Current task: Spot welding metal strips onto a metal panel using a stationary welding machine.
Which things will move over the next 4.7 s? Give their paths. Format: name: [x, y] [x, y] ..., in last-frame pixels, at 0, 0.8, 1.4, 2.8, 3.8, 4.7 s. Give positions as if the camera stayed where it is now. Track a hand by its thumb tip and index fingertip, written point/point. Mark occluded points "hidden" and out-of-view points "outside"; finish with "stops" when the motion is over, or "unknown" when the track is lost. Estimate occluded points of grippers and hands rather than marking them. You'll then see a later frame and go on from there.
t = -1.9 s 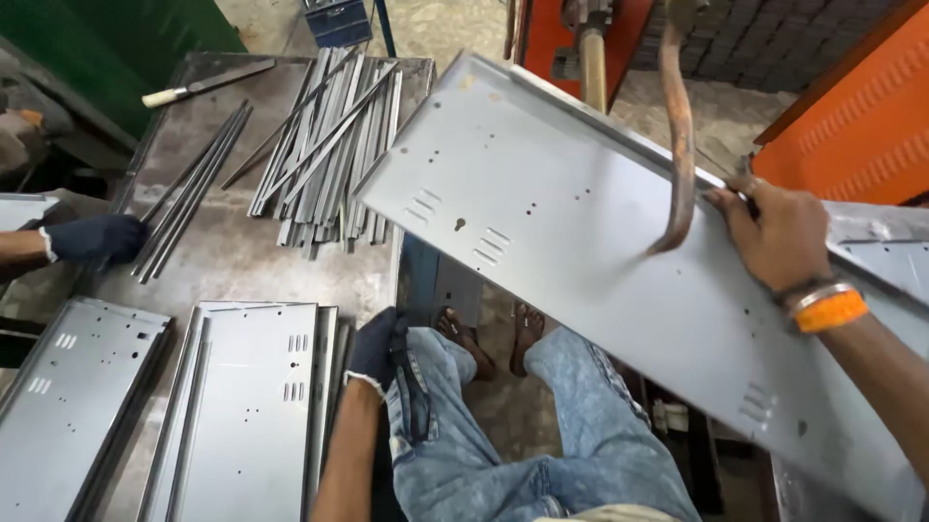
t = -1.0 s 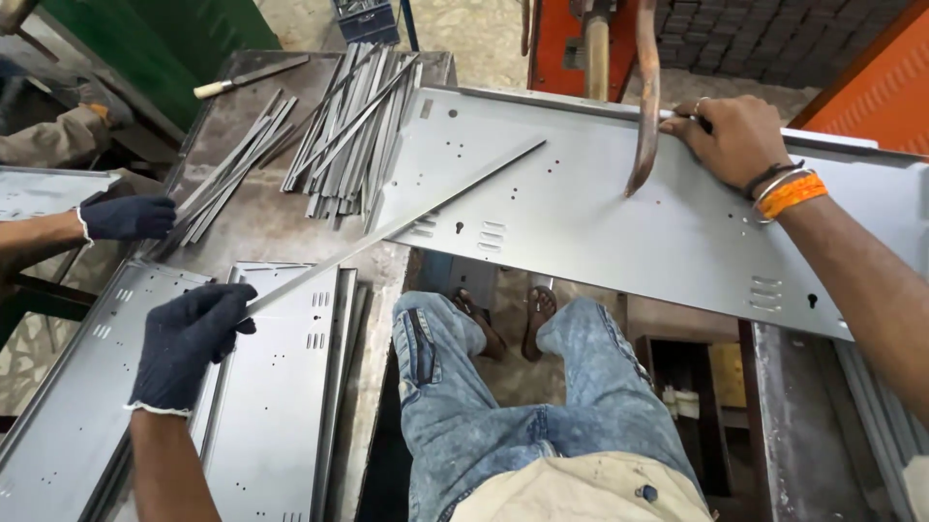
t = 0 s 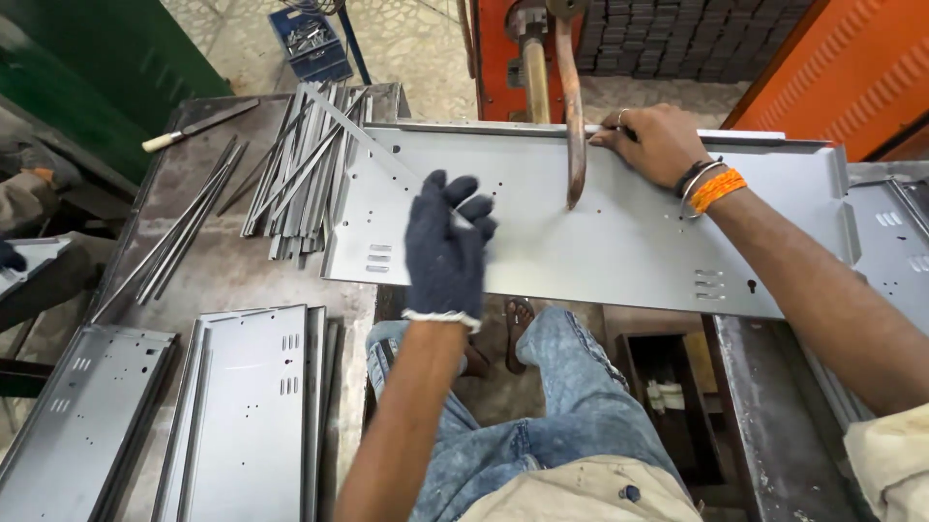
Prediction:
thin metal channel strip: [385, 157] [400, 164] [310, 208] [433, 178] [515, 155] [566, 146]
left hand: [430, 191]/[446, 175] [506, 196]/[478, 181] [420, 166]/[407, 168] [491, 161]/[491, 165] [324, 165]/[300, 154] [426, 132]/[423, 130]
right hand: [598, 137]/[606, 125] [592, 137]/[604, 125] [592, 138]/[603, 127] [601, 146]/[603, 138] [616, 149]/[601, 127] [620, 150]/[603, 125]

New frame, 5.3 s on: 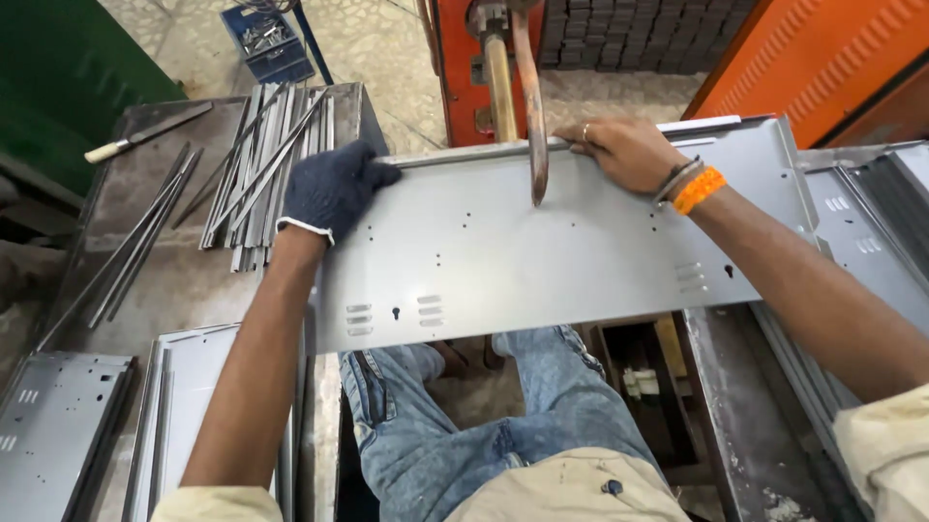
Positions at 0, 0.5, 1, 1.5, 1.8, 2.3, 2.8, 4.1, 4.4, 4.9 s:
thin metal channel strip: [523, 155] [534, 164] [534, 163] [539, 162] [534, 165] [540, 159] stops
left hand: [396, 168]/[371, 161] [411, 184]/[377, 189] [390, 173]/[388, 160] [392, 174]/[383, 169] [374, 171]/[380, 156] [369, 177]/[372, 163] [358, 163]/[366, 150] [368, 172]/[381, 161] [384, 177]/[382, 160] [375, 179]/[375, 171]
right hand: [580, 144]/[560, 130] [594, 153]/[566, 134] [584, 157]/[567, 134] [579, 156]/[569, 139] [579, 156]/[571, 139] [580, 153]/[572, 136] [588, 160]/[582, 142] [591, 160]/[582, 145] [589, 157]/[580, 142] [581, 158]/[581, 148]

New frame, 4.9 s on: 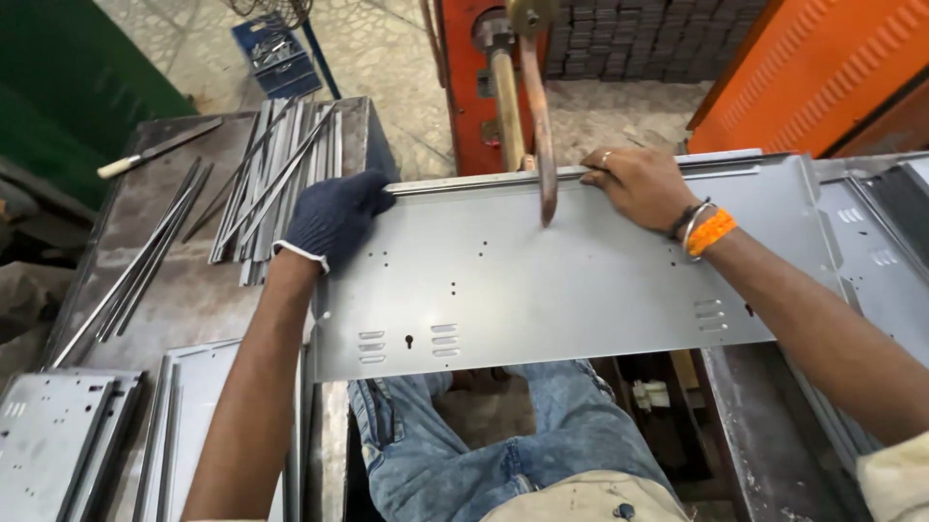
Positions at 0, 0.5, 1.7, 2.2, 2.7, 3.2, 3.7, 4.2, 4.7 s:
gray vented metal panel: [569, 264] [568, 268] [612, 293] [666, 284] [704, 273] [748, 278] [604, 293] [536, 290] [500, 311]
thin metal channel strip: [552, 181] [546, 180] [592, 201] [643, 201] [678, 188] [734, 193] [593, 199] [520, 205] [486, 221]
long metal spacer bar: [595, 173] [599, 171] [652, 194] [701, 193] [724, 180] [771, 187] [652, 192] [575, 196] [533, 215]
left hand: [382, 200]/[383, 191] [390, 198]/[382, 185] [424, 222]/[419, 217] [491, 217]/[480, 216] [522, 178]/[518, 156] [521, 173]/[529, 135] [433, 223]/[420, 211] [447, 221]/[439, 186] [521, 220]/[507, 219]
right hand: [588, 177]/[587, 167] [587, 175]/[605, 174] [632, 198]/[634, 188] [681, 204]/[703, 194] [710, 191]/[736, 185] [761, 194]/[779, 179] [635, 197]/[648, 179] [638, 190]/[655, 187] [606, 209]/[619, 209]

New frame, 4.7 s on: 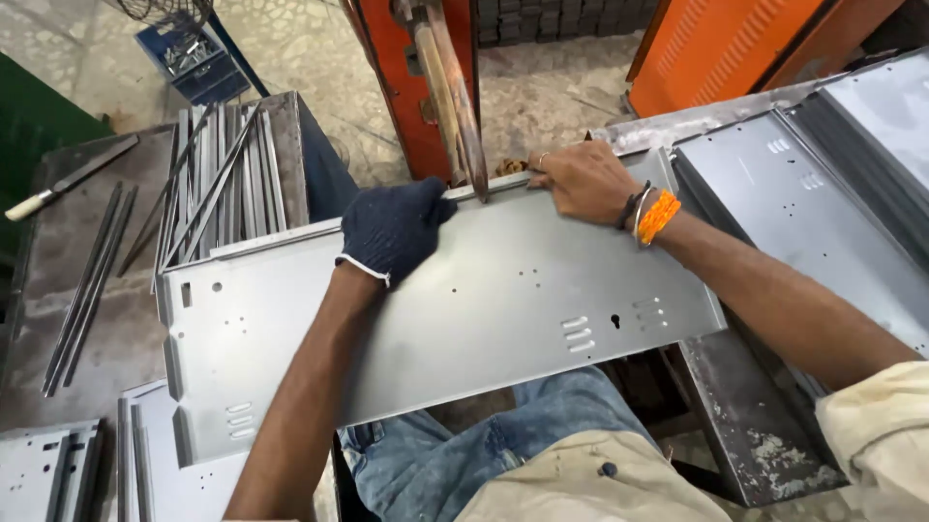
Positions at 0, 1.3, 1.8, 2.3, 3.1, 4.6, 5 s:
gray vented metal panel: [443, 302] [387, 327] [379, 327] [334, 335] [384, 365] [438, 417] [342, 448]
thin metal channel strip: [414, 210] [361, 235] [331, 235] [288, 238] [369, 314] [434, 434] [225, 489]
long metal spacer bar: [464, 196] [413, 219] [401, 218] [360, 224] [430, 249] [562, 301] [568, 331]
left hand: [449, 205]/[434, 205] [406, 230]/[377, 240] [400, 225]/[370, 236] [347, 238]/[327, 239] [394, 278]/[362, 286] [446, 342]/[421, 332] [334, 354]/[325, 361]
right hand: [537, 180]/[550, 178] [559, 178]/[537, 164] [555, 176]/[532, 163] [516, 176]/[510, 163] [558, 212]/[548, 197] [564, 308]/[582, 298] [628, 348]/[635, 345]

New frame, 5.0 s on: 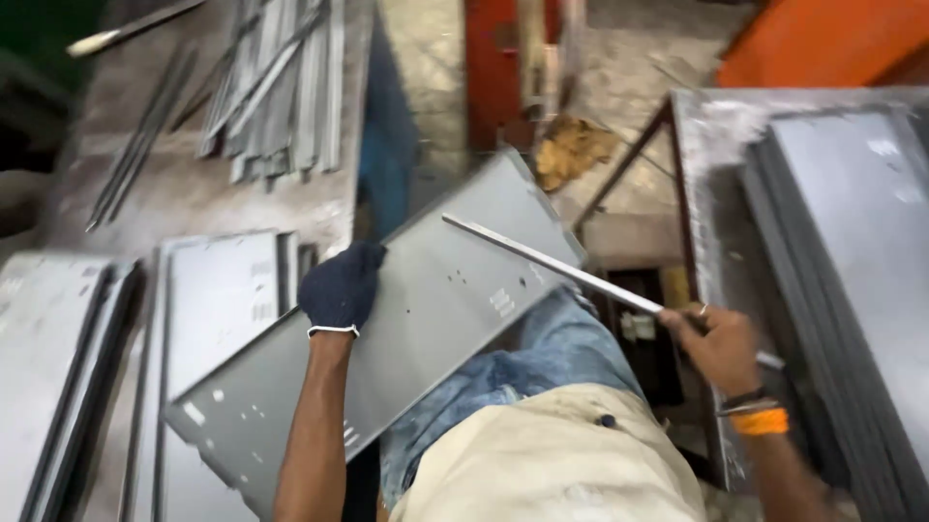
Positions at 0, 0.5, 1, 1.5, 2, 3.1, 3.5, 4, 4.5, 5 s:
gray vented metal panel: [389, 326] [209, 414] [219, 323] stops
thin metal channel strip: [334, 290] [116, 432] [162, 319] stops
long metal spacer bar: [607, 290] [447, 298] [589, 292] [846, 318] [851, 252] [725, 65] [776, 168] [635, 71] [605, 55] [636, 58]
gray vented metal panel: [871, 276] [871, 276] [871, 276] [871, 276] [913, 316] [618, 159] [549, 151] [584, 123] [567, 136] [557, 135]
left hand: [379, 255]/[367, 260] [142, 349]/[124, 344] [540, 260]/[556, 263] [708, 308]/[711, 312] [772, 307]/[769, 310] [523, 202]/[525, 172] [448, 127]/[427, 91] [403, 130]/[391, 32] [363, 47]/[366, 23] [321, 180]/[317, 173]
right hand: [664, 319]/[671, 318] [517, 313]/[522, 310] [590, 311]/[613, 302] [833, 313]/[853, 303] [820, 276]/[841, 275] [681, 174]/[665, 171] [795, 189]/[775, 196] [628, 76]/[634, 68] [609, 55]/[623, 55] [641, 76]/[659, 84]

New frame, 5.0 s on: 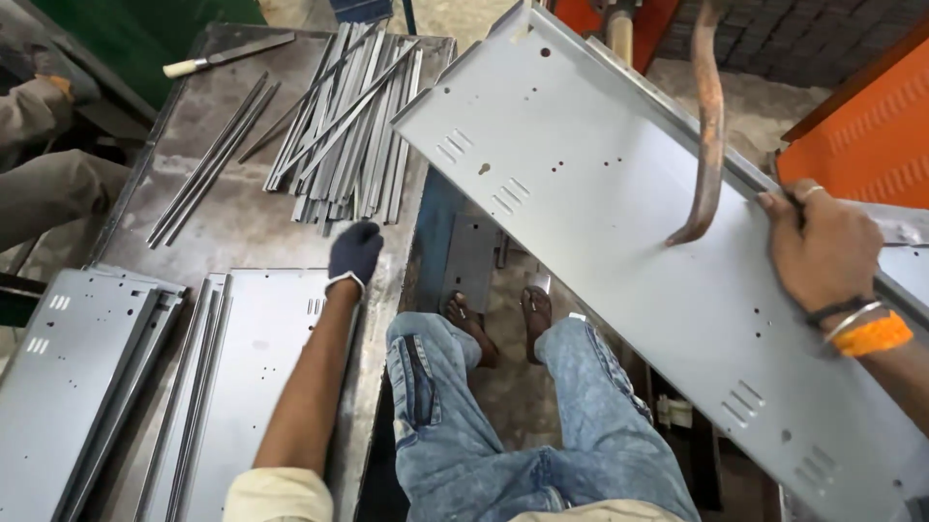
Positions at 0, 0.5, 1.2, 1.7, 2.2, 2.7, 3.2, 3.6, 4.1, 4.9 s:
long metal spacer bar: [748, 177] [738, 197] [737, 189] [738, 190] [740, 194] [737, 193] [738, 186] [733, 184] [732, 194] [733, 193]
gray vented metal panel: [675, 268] [646, 258] [641, 251] [646, 258] [646, 260] [644, 257] [645, 255] [641, 250] [647, 265] [644, 263]
left hand: [381, 238]/[378, 230] [391, 222]/[383, 224] [402, 246]/[388, 240] [378, 246]/[377, 250] [394, 252]/[383, 253] [384, 253]/[381, 254] [393, 263]/[385, 260] [388, 251]/[377, 253] [374, 271]/[374, 274] [388, 269]/[379, 271]
right hand: [753, 197]/[770, 206] [761, 207]/[778, 218] [755, 206]/[772, 214] [752, 205]/[767, 213] [752, 209]/[767, 218] [749, 206]/[764, 215] [753, 206]/[766, 215] [753, 203]/[772, 215] [733, 195]/[749, 203] [736, 199]/[750, 202]

